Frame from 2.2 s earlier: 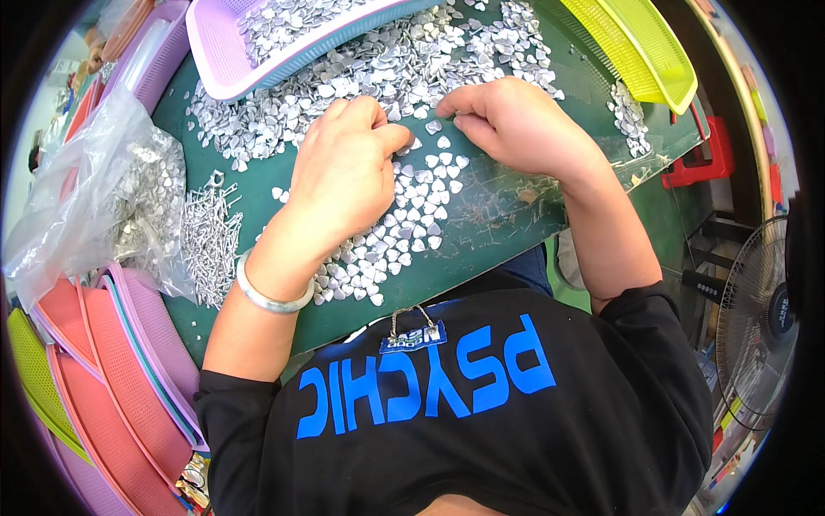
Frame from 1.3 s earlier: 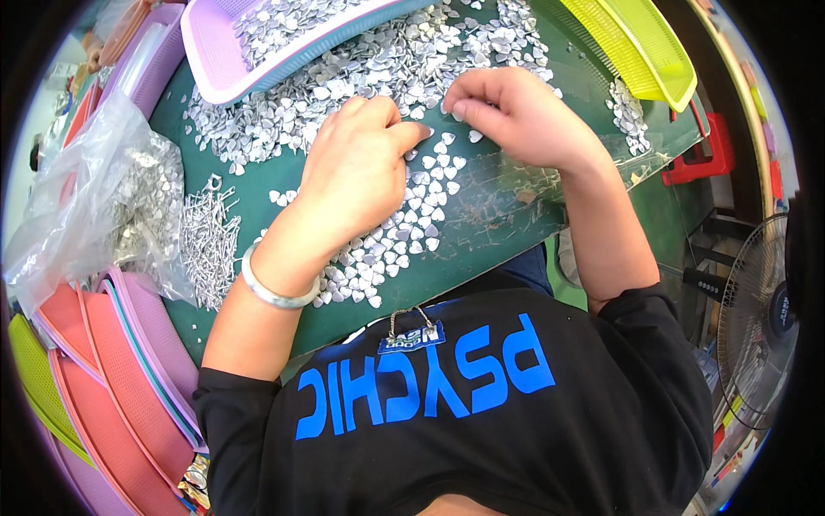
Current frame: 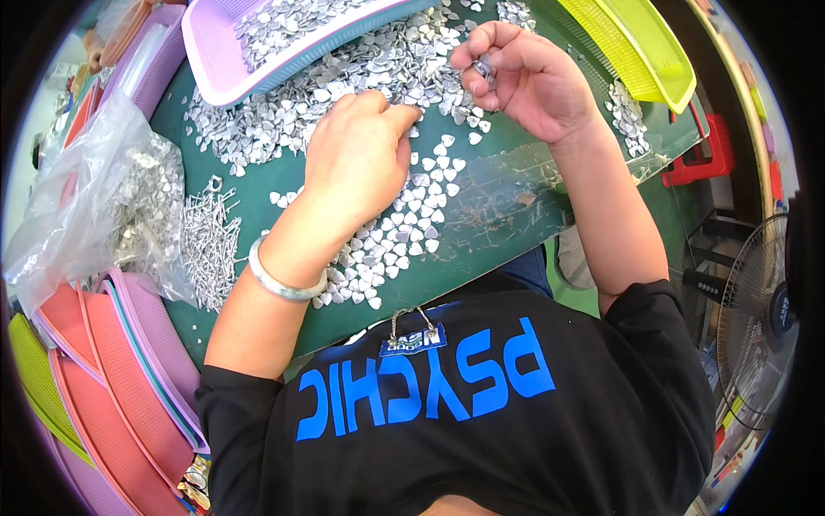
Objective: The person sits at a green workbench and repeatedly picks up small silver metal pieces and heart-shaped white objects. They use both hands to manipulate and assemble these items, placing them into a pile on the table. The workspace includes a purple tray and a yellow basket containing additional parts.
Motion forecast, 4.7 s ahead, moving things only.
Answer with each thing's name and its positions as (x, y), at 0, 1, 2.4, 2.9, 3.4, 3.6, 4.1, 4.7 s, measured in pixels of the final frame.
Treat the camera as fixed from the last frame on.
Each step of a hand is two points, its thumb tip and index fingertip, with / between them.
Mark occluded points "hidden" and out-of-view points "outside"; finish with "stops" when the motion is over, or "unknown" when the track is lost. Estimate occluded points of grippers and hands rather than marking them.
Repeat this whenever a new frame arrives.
small bunch of silver hearts: (482, 68) hidden hidden (521, 95) hidden hidden hidden hidden
silver heart piece: hidden hidden (399, 138) (400, 139) (402, 141) (406, 153) hidden hidden
left hand: (399, 136)/(409, 122) (384, 142)/(399, 132) (364, 163)/(388, 145) (365, 164)/(388, 148) (363, 164)/(391, 145) (361, 168)/(387, 155) (331, 158)/(352, 143) (335, 167)/(351, 156)
right hand: (479, 48)/(469, 42) (457, 139)/(441, 138) (421, 127)/(423, 127) (529, 93)/(537, 94) (583, 94)/(579, 88) (453, 119)/(444, 113) (411, 139)/(408, 139) (397, 135)/(386, 135)

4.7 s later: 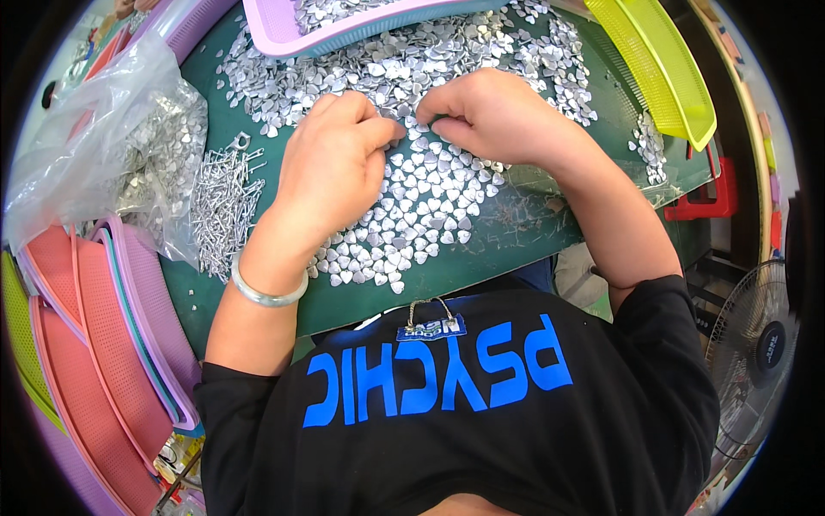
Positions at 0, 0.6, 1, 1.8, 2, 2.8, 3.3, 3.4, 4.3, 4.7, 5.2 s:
left hand: (377, 144)/(395, 135) (372, 146)/(393, 138) (348, 140)/(367, 132) (353, 150)/(371, 144) (354, 150)/(370, 146) (377, 151)/(377, 146) (375, 151)/(375, 142) (375, 152)/(374, 145) (370, 152)/(379, 144) (367, 161)/(387, 150) (370, 160)/(384, 152)
right hand: (442, 124)/(431, 122) (439, 121)/(434, 119) (442, 106)/(425, 105) (421, 147)/(411, 140) (437, 137)/(426, 130) (442, 130)/(432, 121) (432, 141)/(434, 137) (435, 138)/(435, 132) (432, 143)/(428, 137) (425, 140)/(410, 132) (443, 120)/(430, 114)

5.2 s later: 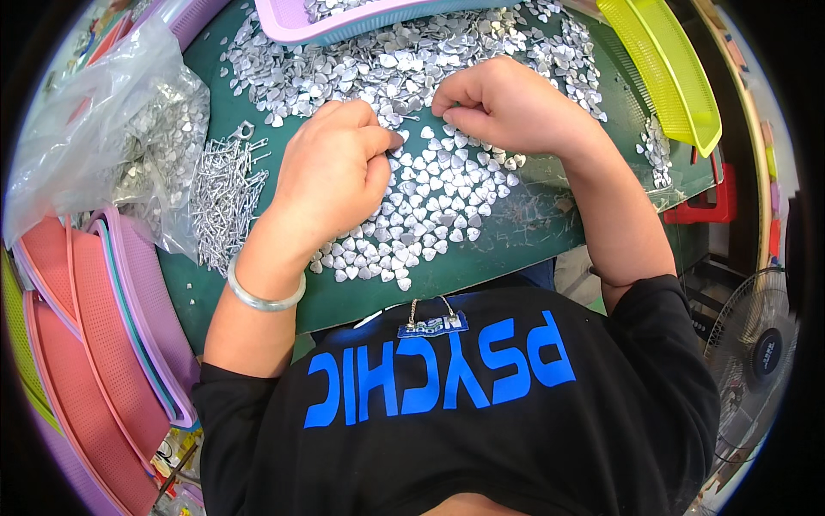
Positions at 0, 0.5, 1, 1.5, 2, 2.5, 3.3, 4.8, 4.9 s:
left hand: (379, 153)/(393, 145) (344, 132)/(359, 126) (355, 132)/(365, 126) (299, 96)/(294, 100) (321, 101)/(319, 93) (378, 74)/(389, 92) (347, 125)/(348, 113) (351, 133)/(363, 124) (356, 134)/(366, 123)
right hand: (454, 115)/(440, 108) (440, 135)/(421, 129) (426, 119)/(421, 117) (419, 91)/(403, 76) (410, 84)/(401, 79) (387, 78)/(373, 73) (429, 135)/(420, 126) (418, 146)/(403, 141) (426, 160)/(410, 153)

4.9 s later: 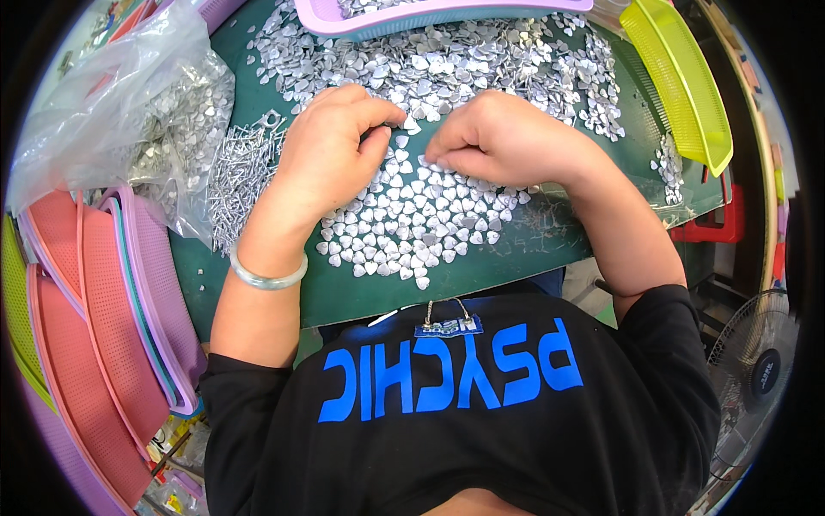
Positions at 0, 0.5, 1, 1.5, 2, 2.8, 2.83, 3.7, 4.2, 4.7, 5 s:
small bunch of silver hearts: hidden hidden hidden hidden hidden hidden hidden hidden hidden (456, 101) (484, 66)
left hand: (383, 131)/(393, 121) (398, 120)/(394, 118) (363, 124)/(365, 124) (374, 125)/(382, 116) (354, 121)/(357, 101) (355, 135)/(379, 125) (355, 134)/(378, 125) (378, 132)/(393, 128) (369, 133)/(388, 129) (371, 131)/(388, 127) (382, 125)/(404, 114)
right hand: (450, 162)/(435, 154) (442, 132)/(427, 127) (440, 141)/(426, 133) (435, 139)/(417, 135) (404, 132)/(404, 130) (424, 124)/(414, 118) (425, 128)/(414, 121) (444, 117)/(431, 109) (434, 120)/(430, 118) (422, 116)/(418, 112) (470, 37)/(447, 39)

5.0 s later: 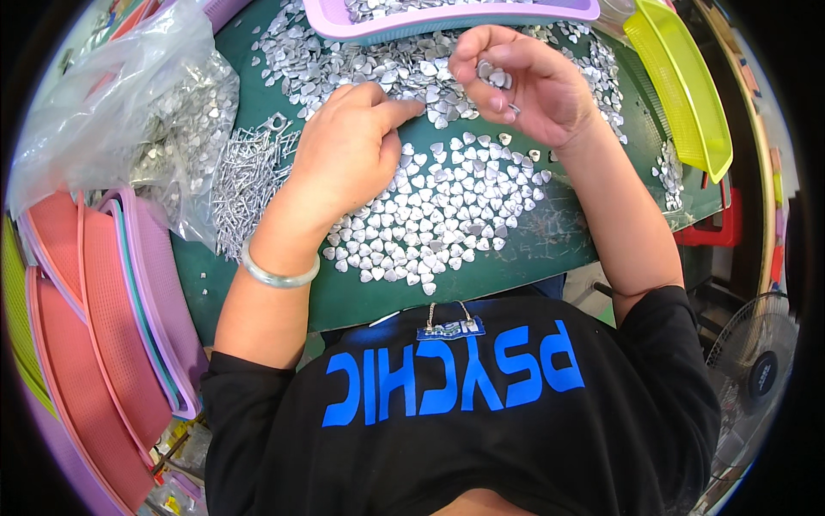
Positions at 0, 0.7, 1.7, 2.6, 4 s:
left hand: (389, 130)/(412, 119) (391, 135)/(410, 124) (406, 127)/(406, 125) (405, 134)/(425, 125) (408, 143)/(431, 136)
right hand: (481, 45)/(458, 46) (463, 133)/(451, 123) (466, 120)/(456, 119) (483, 149)/(466, 145) (505, 66)/(494, 65)

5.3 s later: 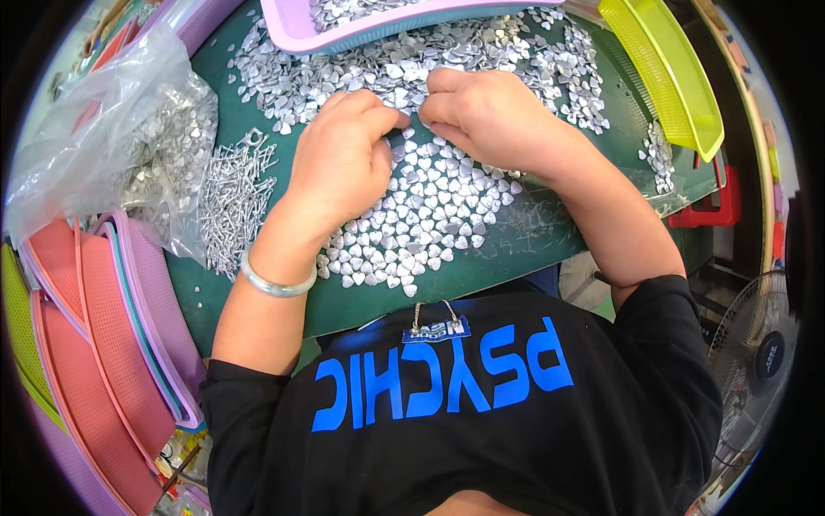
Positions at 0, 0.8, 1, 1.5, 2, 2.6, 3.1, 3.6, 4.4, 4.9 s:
left hand: (374, 139)/(401, 125) (373, 139)/(396, 132) (373, 137)/(396, 127) (391, 141)/(399, 132) (407, 148)/(399, 141) (407, 148)/(409, 142) (404, 147)/(417, 142) (396, 147)/(413, 135) (384, 149)/(411, 136) (389, 147)/(410, 132)
right hand: (439, 122)/(441, 123) (445, 121)/(431, 112) (440, 125)/(427, 118) (427, 129)/(421, 124) (426, 126)/(422, 127) (463, 99)/(447, 91) (463, 123)/(448, 113) (460, 128)/(449, 118) (458, 123)/(442, 109) (458, 127)/(445, 116)

